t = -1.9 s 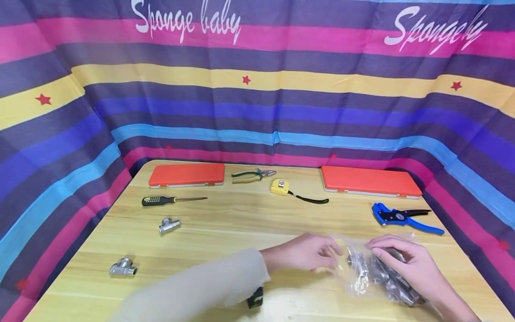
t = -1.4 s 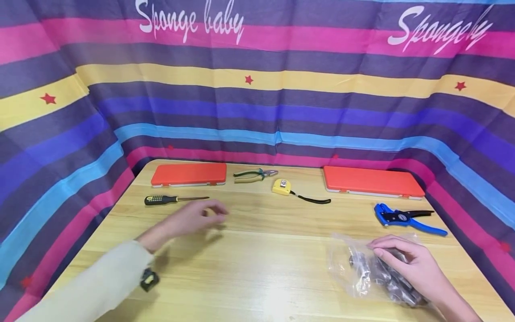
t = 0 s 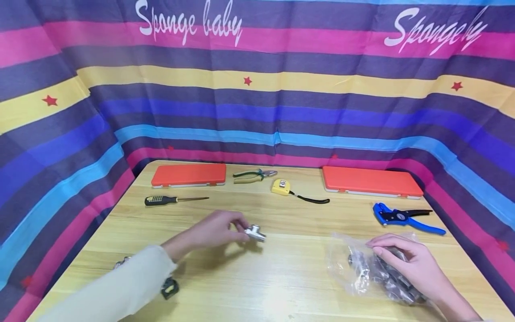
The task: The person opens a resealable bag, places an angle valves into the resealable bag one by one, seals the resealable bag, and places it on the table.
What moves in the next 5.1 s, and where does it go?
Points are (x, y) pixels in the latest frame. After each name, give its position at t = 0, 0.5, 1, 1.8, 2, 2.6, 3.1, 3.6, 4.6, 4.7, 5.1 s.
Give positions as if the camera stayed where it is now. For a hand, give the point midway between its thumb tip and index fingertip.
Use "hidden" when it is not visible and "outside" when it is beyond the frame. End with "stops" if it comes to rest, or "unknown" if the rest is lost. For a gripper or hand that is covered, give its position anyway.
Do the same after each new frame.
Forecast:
silver metal angle valve: (254, 233) (340, 269) hidden hidden hidden hidden hidden hidden hidden hidden hidden
silver metal angle valve: (122, 263) (122, 263) (122, 263) (122, 263) (122, 263) (127, 265) (130, 267) (213, 240) (355, 256) (356, 254) hidden
left hand: (247, 239) (334, 273) unknown

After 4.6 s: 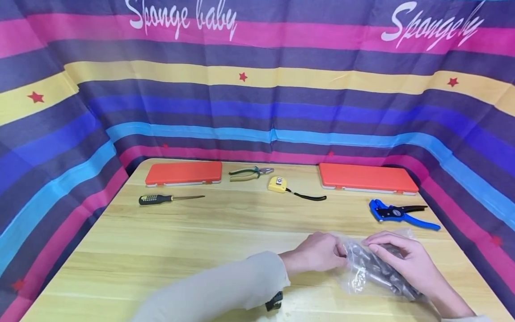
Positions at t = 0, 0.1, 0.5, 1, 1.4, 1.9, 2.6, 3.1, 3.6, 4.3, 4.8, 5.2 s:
clear resealable plastic bag: (378, 266) (379, 265) (377, 265) (376, 266) (373, 265) (370, 261) (299, 236) (280, 230) (280, 233) (275, 233) stops
left hand: (351, 266) (354, 264) (347, 272) (356, 303) (352, 303) (324, 283) (263, 195) (246, 194) (244, 202) (238, 208) (237, 209) (244, 209)
right hand: (372, 248) (372, 248) (371, 248) (363, 242) (333, 234) (340, 223) (335, 198) (328, 205) (322, 205) (324, 208) (324, 210) (290, 197)

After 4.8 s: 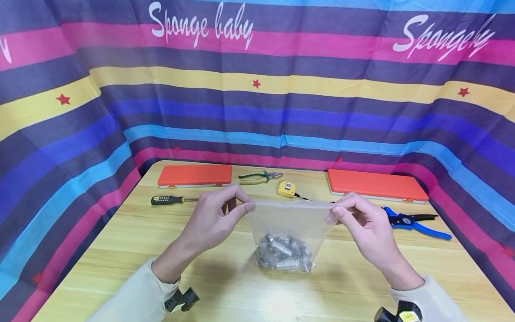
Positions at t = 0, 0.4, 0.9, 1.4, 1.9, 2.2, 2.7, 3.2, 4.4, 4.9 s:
right hand: (336, 213) (304, 199) (263, 210) (262, 213) (272, 213) (278, 214) (289, 213) (298, 211) (329, 217) (338, 214)

